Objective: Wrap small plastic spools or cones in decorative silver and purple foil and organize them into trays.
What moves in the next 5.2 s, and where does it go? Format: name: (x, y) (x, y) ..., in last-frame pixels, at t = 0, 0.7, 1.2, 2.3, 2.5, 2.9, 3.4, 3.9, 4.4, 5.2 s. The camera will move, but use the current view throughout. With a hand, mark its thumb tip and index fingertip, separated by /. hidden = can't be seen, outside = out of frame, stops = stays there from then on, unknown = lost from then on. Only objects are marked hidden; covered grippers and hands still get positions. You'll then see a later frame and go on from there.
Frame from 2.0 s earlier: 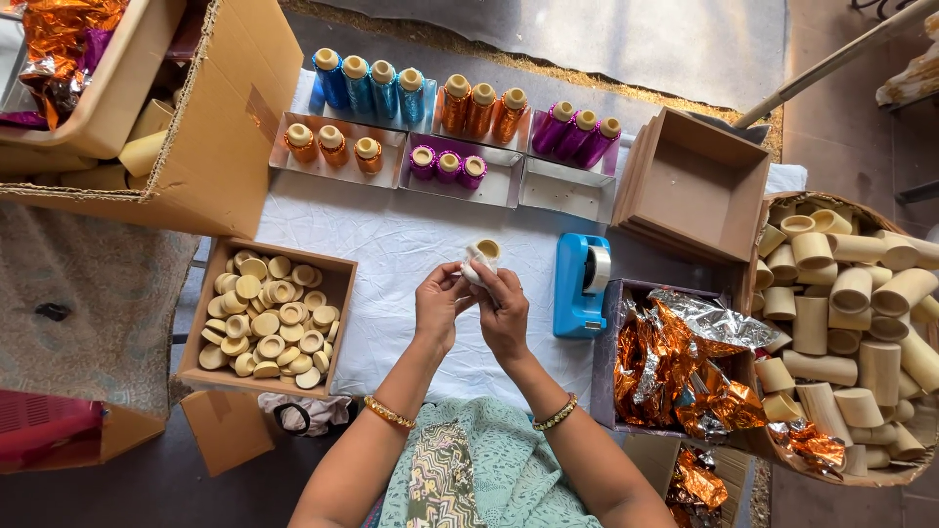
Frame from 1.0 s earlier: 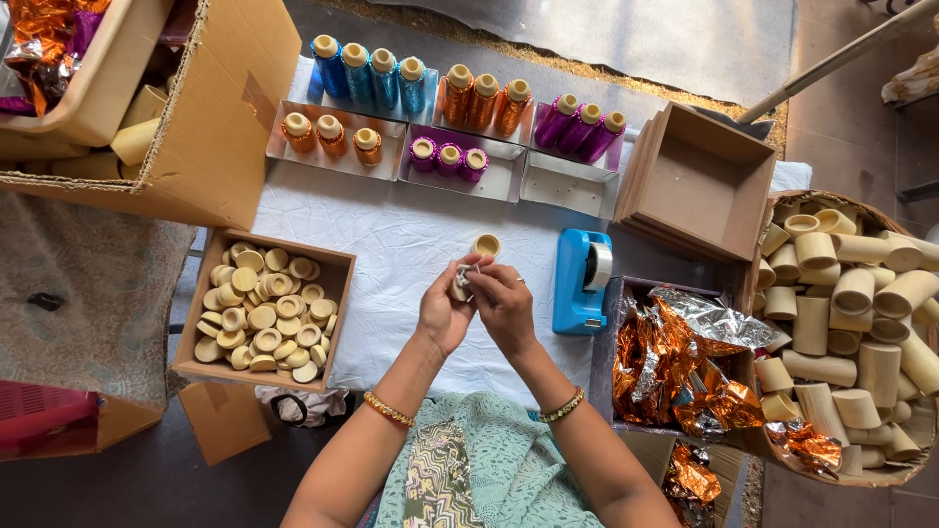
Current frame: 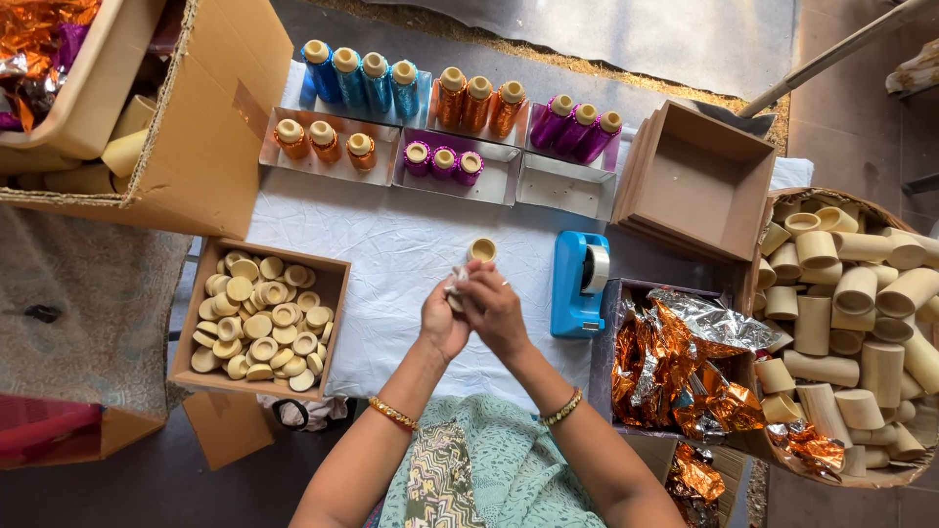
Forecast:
white wiping cloth: (456, 283) (450, 291) (517, 279) (544, 293) stops
small cream cap: (455, 301) hidden hidden (451, 276) stops
cream spool tube: (481, 251) (481, 251) (481, 251) (481, 272) (478, 271) (488, 275) stops
bunch of orange and silver foil sheets: (690, 362) (690, 362) (690, 362) (690, 362) (690, 362) (690, 362) (690, 362) (690, 362) (701, 354) (707, 352)
left hand: (451, 275)/(478, 262) (447, 278)/(479, 265) (443, 278)/(443, 257) (425, 327)/(422, 300) (427, 330)/(423, 305) (418, 323)/(415, 299) (430, 296)/(432, 276) (434, 302)/(438, 284) (439, 294)/(446, 275) (597, 375)/(622, 366)
right hand: (463, 299)/(459, 288) (456, 308)/(453, 297) (515, 309)/(514, 283) (477, 285)/(484, 255) (477, 285)/(483, 254) (487, 299)/(503, 258) (502, 327)/(508, 290) (499, 305)/(502, 271) (750, 354)/(754, 344) (635, 348)/(659, 330)

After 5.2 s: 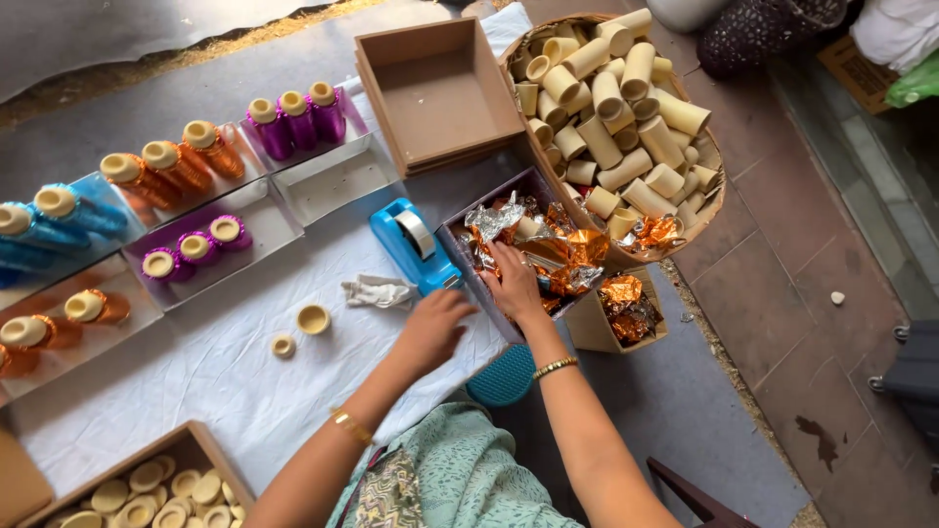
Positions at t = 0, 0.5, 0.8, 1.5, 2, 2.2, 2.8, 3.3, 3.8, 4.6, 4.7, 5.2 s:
bunch of orange and silver foil sheets: (531, 246) (525, 254) (523, 259) (516, 249) (510, 230) (512, 226) (523, 226) (522, 231) (524, 233) (522, 244) stops
left hand: (463, 333)/(476, 310) (511, 322)/(518, 281) (492, 307)/(511, 272) (485, 307)/(513, 265) (499, 311)/(485, 308) (494, 284)/(501, 280) (495, 291)/(502, 287) (494, 295)/(503, 277) (493, 298)/(507, 282) (486, 292)/(489, 286) (485, 290)/(486, 285) (504, 303)/(499, 281)
right hand: (485, 271)/(493, 241) (578, 270)/(577, 261) (485, 295)/(486, 286) (530, 315)/(513, 297) (537, 273)/(522, 259) (543, 275)/(525, 270) (516, 285)/(520, 279) (501, 306)/(505, 298) (512, 300)/(518, 299) (506, 307)/(510, 292) (508, 299)/(514, 293) (517, 294)/(520, 295)

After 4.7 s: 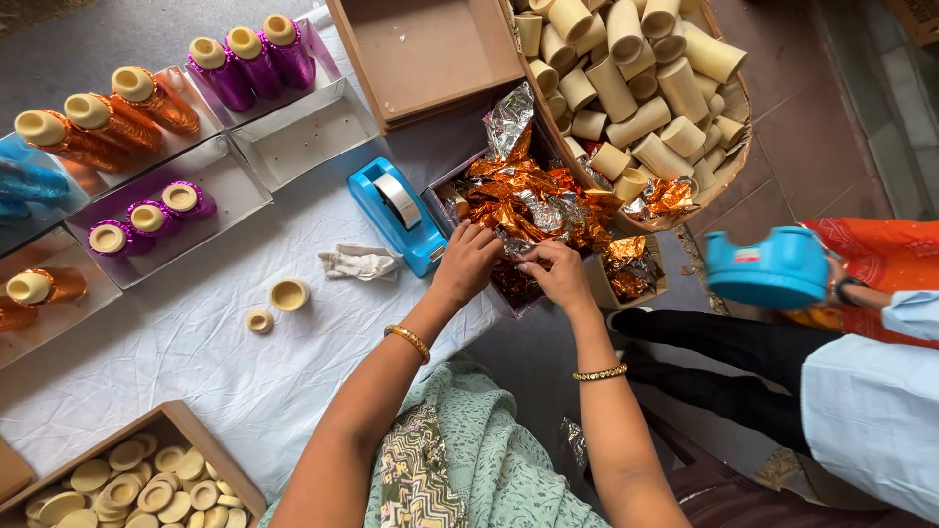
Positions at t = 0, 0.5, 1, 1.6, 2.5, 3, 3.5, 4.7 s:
purple and silver foil sheet: (512, 257) (521, 251) (489, 277) (373, 331) (337, 309) (302, 333) (291, 362) (286, 355)
left hand: (495, 256)/(497, 251) (516, 272)/(511, 247) (460, 285)/(460, 275) (311, 321)/(318, 323) (314, 374)/(286, 354) (298, 365)/(280, 361) (300, 414)/(238, 417) (328, 389)/(326, 385)
right hand: (520, 266)/(526, 259) (529, 261)/(532, 261) (503, 264)/(510, 221) (427, 304)/(425, 263) (367, 283)/(368, 279) (335, 370)/(313, 356) (350, 371)/(335, 370) (366, 340)/(323, 344)

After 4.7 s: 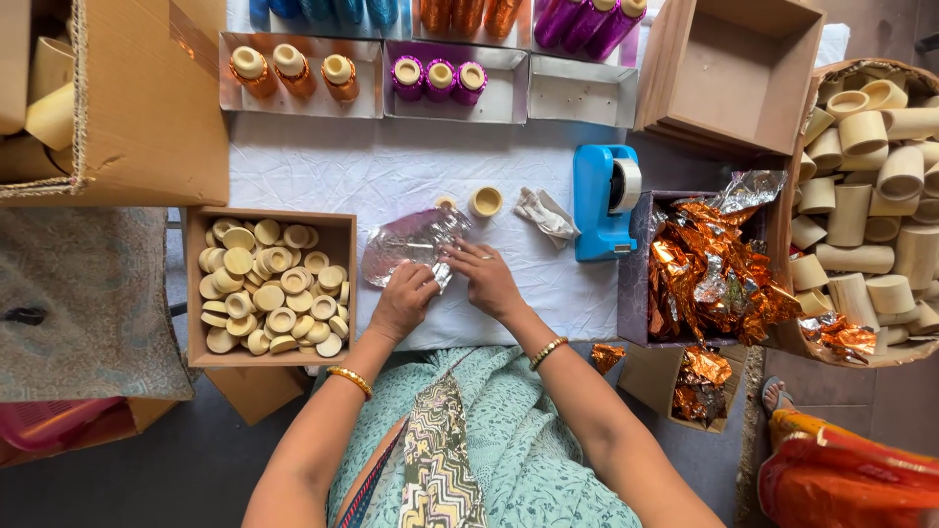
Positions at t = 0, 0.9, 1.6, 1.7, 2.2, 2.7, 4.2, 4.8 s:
cream spool tube: (486, 202) (488, 232) (473, 232) stops
purple and silver foil sheet: (417, 246) (451, 208) (444, 204) (443, 202) (465, 198) (463, 202) (447, 212) (444, 211)
left hand: (432, 294)/(435, 289) (454, 254)/(467, 234) (459, 247)/(468, 225) (462, 244)/(466, 224) (469, 204)/(466, 170) (460, 201)/(460, 181) (457, 241)/(457, 238) (455, 241)/(454, 239)
right hand: (476, 278)/(446, 257) (487, 252)/(491, 219) (470, 258)/(474, 221) (471, 266)/(471, 220) (477, 244)/(472, 214) (480, 243)/(475, 219) (480, 256)/(460, 219) (480, 250)/(460, 219)

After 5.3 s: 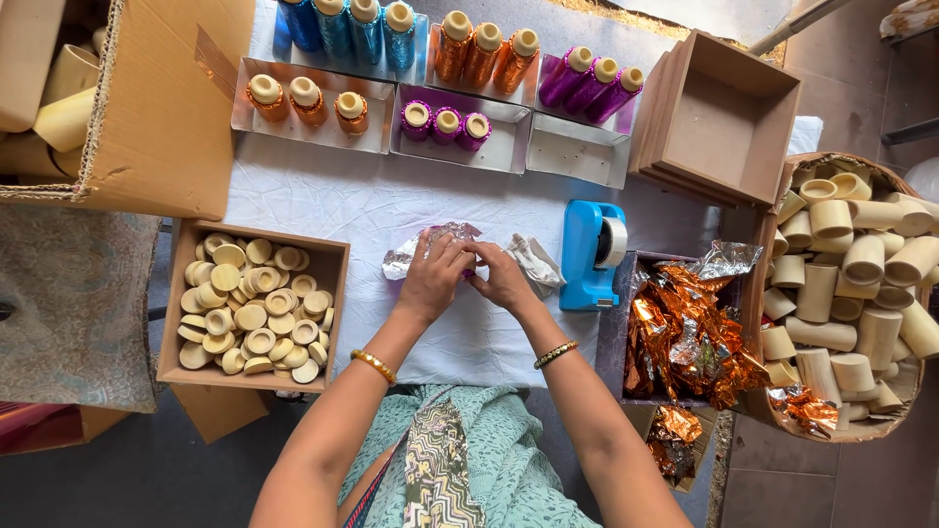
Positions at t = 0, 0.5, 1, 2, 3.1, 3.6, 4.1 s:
purple and silver foil sheet: (434, 246) (443, 246) (446, 247) (436, 250) (452, 253) (452, 253) (442, 248)
left hand: (457, 267)/(466, 256) (454, 265)/(460, 262) (453, 264)/(457, 264) (450, 258)/(453, 258) (453, 254)/(452, 245) (454, 253)/(455, 240) (425, 224)/(433, 226)
right hand: (468, 278)/(461, 243) (472, 277)/(480, 270) (490, 256)/(493, 254) (468, 236)/(470, 221) (465, 258)/(464, 243) stops

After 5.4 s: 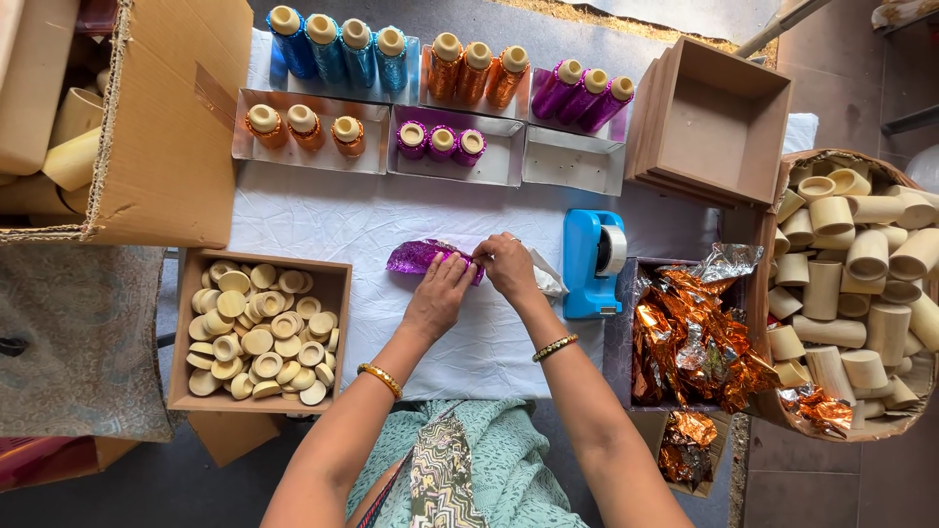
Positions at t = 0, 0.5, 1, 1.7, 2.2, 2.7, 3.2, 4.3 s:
purple and silver foil sheet: (430, 260) (431, 243) (432, 260) (428, 266) (431, 272) (424, 299) (410, 311) (410, 314)
left hand: (456, 287)/(472, 263) (459, 287)/(472, 263) (456, 263)/(474, 240) (460, 283)/(468, 263) (459, 287)/(467, 266) (440, 311)/(452, 287) (429, 327)/(434, 300) (430, 326)/(434, 298)
right hand: (478, 258)/(475, 256) (471, 283)/(475, 271) (469, 283)/(472, 270) (472, 282)/(472, 266) (473, 285)/(470, 267) (477, 277)/(477, 264) (460, 259)/(455, 249) (456, 266)/(461, 263)

